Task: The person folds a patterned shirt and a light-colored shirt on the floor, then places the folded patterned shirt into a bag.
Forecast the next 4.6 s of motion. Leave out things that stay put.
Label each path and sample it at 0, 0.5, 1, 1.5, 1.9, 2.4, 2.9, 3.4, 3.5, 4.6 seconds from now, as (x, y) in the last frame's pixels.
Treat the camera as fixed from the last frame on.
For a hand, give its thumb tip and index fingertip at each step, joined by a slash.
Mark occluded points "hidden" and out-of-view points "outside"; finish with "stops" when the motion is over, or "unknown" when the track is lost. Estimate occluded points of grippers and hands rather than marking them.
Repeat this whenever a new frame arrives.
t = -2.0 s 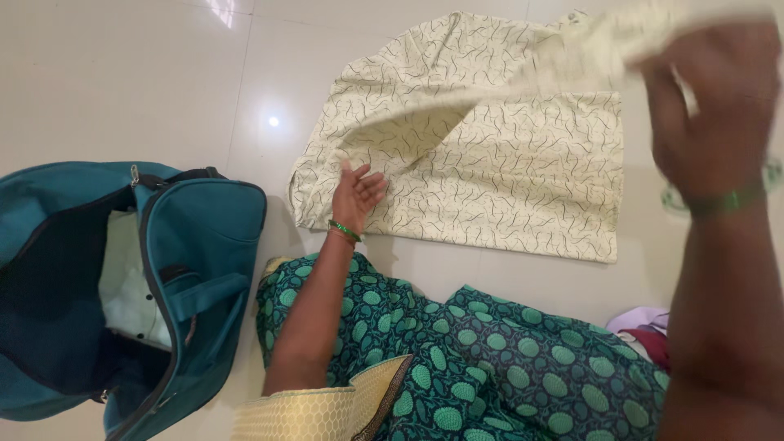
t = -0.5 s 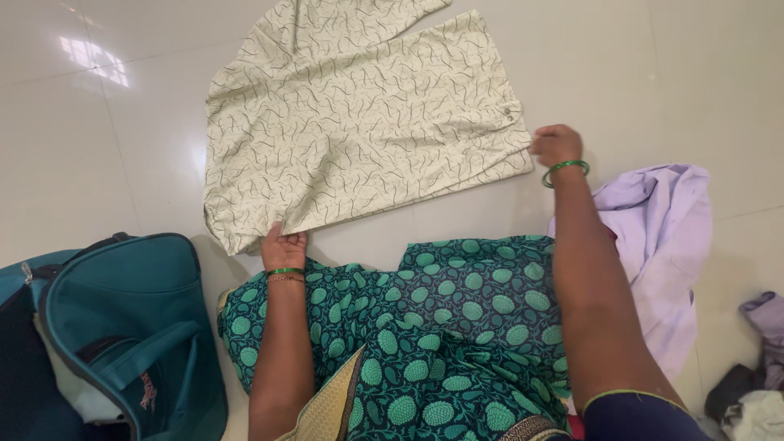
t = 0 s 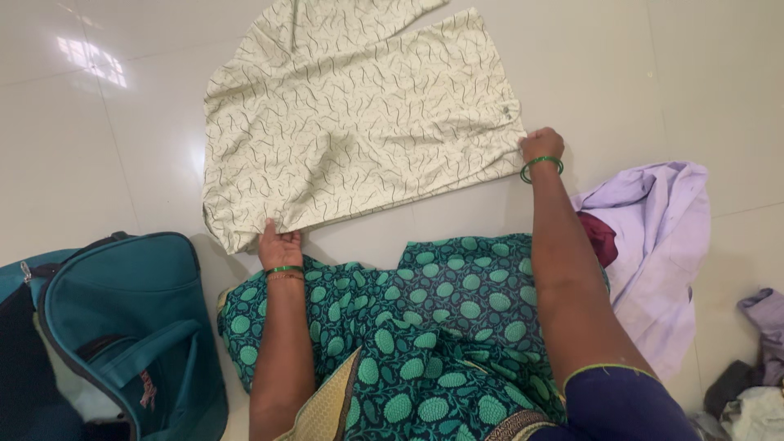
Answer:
left hand: (267, 217)/(269, 217) (265, 219)/(261, 218) (265, 220)/(261, 218) (259, 218)/(253, 221) (258, 218)/(249, 218) (259, 222)/(250, 221) (309, 204)/(308, 181) (314, 199)/(294, 173) (313, 195)/(290, 169) (345, 183)/(331, 152)
right hand: (520, 139)/(531, 140) (536, 143)/(543, 131) (527, 145)/(533, 144) (527, 136)/(531, 130) (526, 130)/(528, 127) (523, 130)/(527, 128) (490, 129)/(501, 108) (448, 158)/(458, 126) (445, 154)/(457, 123) (450, 151)/(467, 117)

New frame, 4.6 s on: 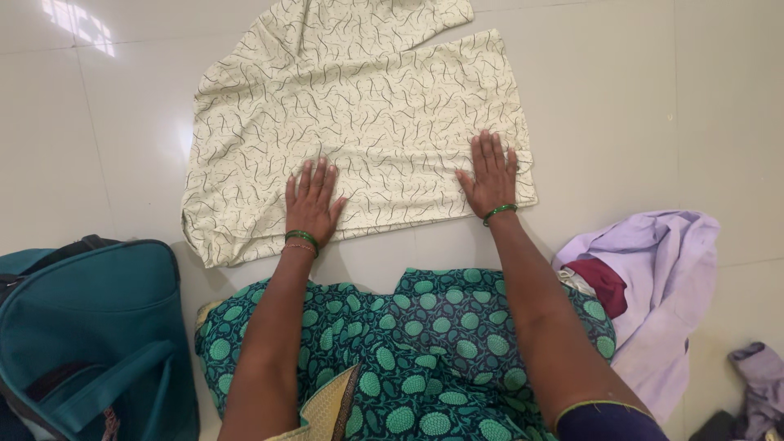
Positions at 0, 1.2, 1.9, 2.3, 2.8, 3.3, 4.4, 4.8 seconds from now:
cream patterned shirt: (358, 145) (350, 145) (353, 137) (358, 132) (361, 133) (359, 139) (346, 140) (355, 163)
left hand: (345, 197)/(333, 163) (312, 206)/(300, 173) (316, 200)/(304, 166) (318, 199)/(306, 165) (325, 192)/(304, 158) (379, 193)/(375, 161) (292, 244)/(299, 228) (301, 257)/(302, 254)
right hand: (457, 172)/(477, 138) (445, 154)/(474, 120) (410, 177)/(417, 139) (459, 157)/(482, 121) (464, 148)/(494, 117) (458, 158)/(486, 127) (443, 220)/(454, 194) (447, 233)/(462, 215)

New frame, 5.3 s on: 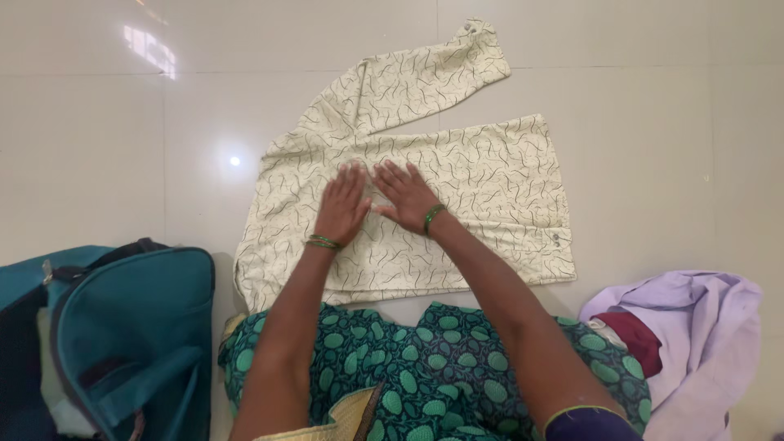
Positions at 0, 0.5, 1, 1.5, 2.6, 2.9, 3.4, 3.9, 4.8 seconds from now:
cream patterned shirt: (408, 214) (399, 207) (402, 214) (397, 227) (402, 241) (405, 243) (410, 249) (407, 245) (378, 246)
left hand: (369, 198)/(362, 167) (260, 175)/(232, 151) (312, 127)/(279, 104) (284, 161)/(283, 157) (263, 225)/(235, 217) (260, 220)/(232, 211) (252, 220)/(228, 206) (243, 215)/(219, 201) (259, 214)/(263, 205)
right hand: (374, 209)/(373, 176) (539, 131)/(570, 100) (520, 142)/(513, 131) (544, 181)/(540, 180) (579, 190)/(577, 189) (568, 190)/(572, 194) (564, 183)/(568, 190) (562, 188)/(578, 186) (379, 200)/(377, 198)

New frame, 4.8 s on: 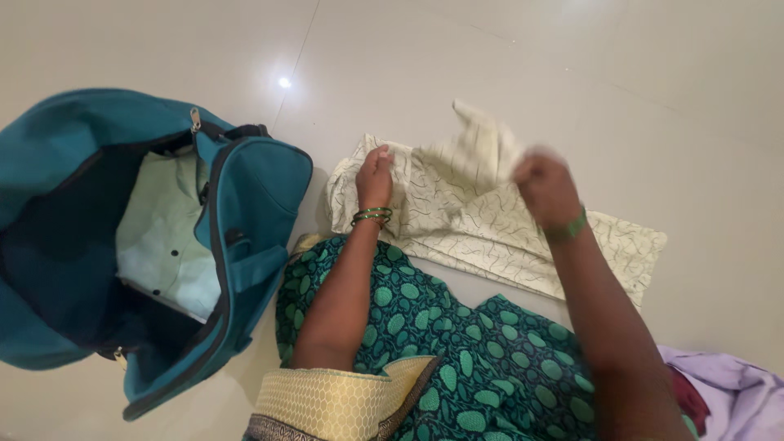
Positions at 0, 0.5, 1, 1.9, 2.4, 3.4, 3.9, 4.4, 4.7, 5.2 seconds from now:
left hand: (383, 152)/(385, 146) (414, 163)/(414, 153) (449, 195)/(442, 159) (410, 162)/(386, 129) (403, 162)/(381, 127) (411, 161)/(388, 125) (455, 167)/(446, 133) (411, 149)/(387, 115) (413, 147)/(388, 113) (408, 141)/(386, 112)
right hand: (518, 181)/(516, 179) (493, 251)/(481, 244) (457, 198)/(484, 166) (603, 224)/(645, 214) (566, 201)/(600, 185) (604, 215)/(646, 202) (594, 214)/(634, 201) (602, 215)/(644, 201) stops

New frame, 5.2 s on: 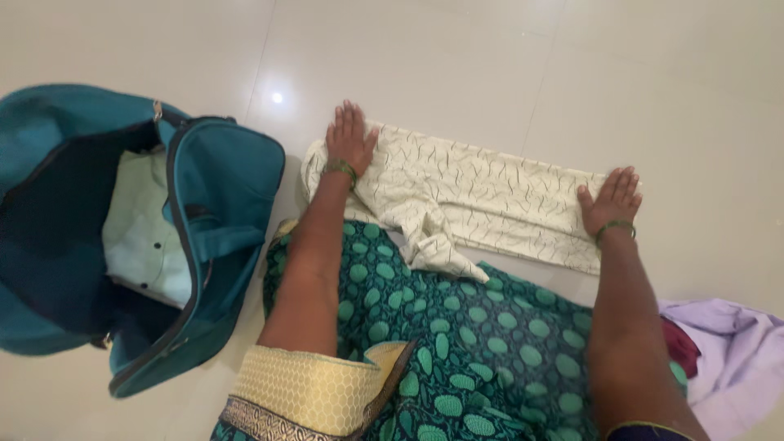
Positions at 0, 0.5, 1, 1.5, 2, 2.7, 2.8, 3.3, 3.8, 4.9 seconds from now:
cream patterned shirt: (466, 196) (465, 199) (458, 238) (457, 252) (457, 260) (450, 278) (447, 286) (461, 344) (473, 343) (535, 281)
left hand: (376, 129)/(352, 102) (354, 170)/(366, 159) (381, 282)/(398, 272) (402, 336)/(388, 298) (388, 360)/(362, 314) (404, 398)/(403, 378) (412, 419)/(413, 393) outside/(463, 417) (447, 405)/(441, 394) (542, 319)/(539, 312)
right hand: (580, 187)/(619, 169) (438, 267)/(444, 233) (422, 370)/(417, 372) (439, 347)/(436, 334) (413, 375)/(412, 352) (457, 357)/(441, 351) (477, 376)/(461, 376) outside outside/(479, 391) (557, 368)/(569, 359)

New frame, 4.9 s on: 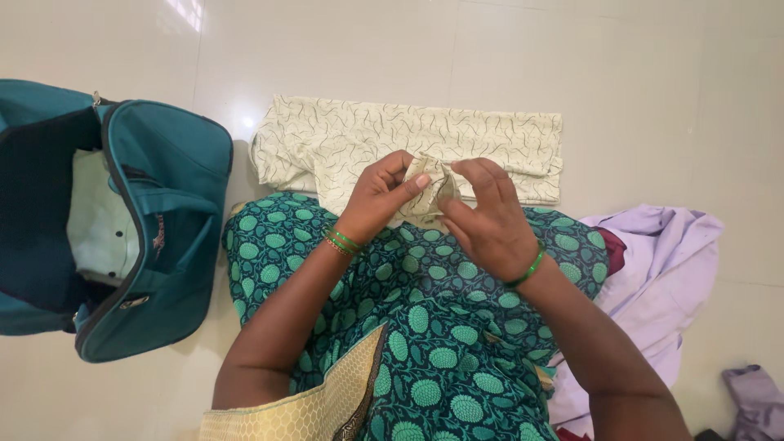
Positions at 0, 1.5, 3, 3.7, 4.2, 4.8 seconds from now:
cream patterned shirt: (410, 147) (399, 132) (422, 138) (416, 125) (411, 120) (409, 121)
left hand: (425, 181)/(425, 180) (328, 160)/(335, 151) (310, 84)/(309, 83) (314, 75)/(311, 63) (305, 82)/(305, 63) (307, 83)/(302, 61)
right hand: (445, 221)/(444, 201) (517, 185)/(508, 180) (556, 119)/(559, 120) (536, 102)/(548, 81) (383, 148)/(359, 137) (376, 152)/(366, 145)

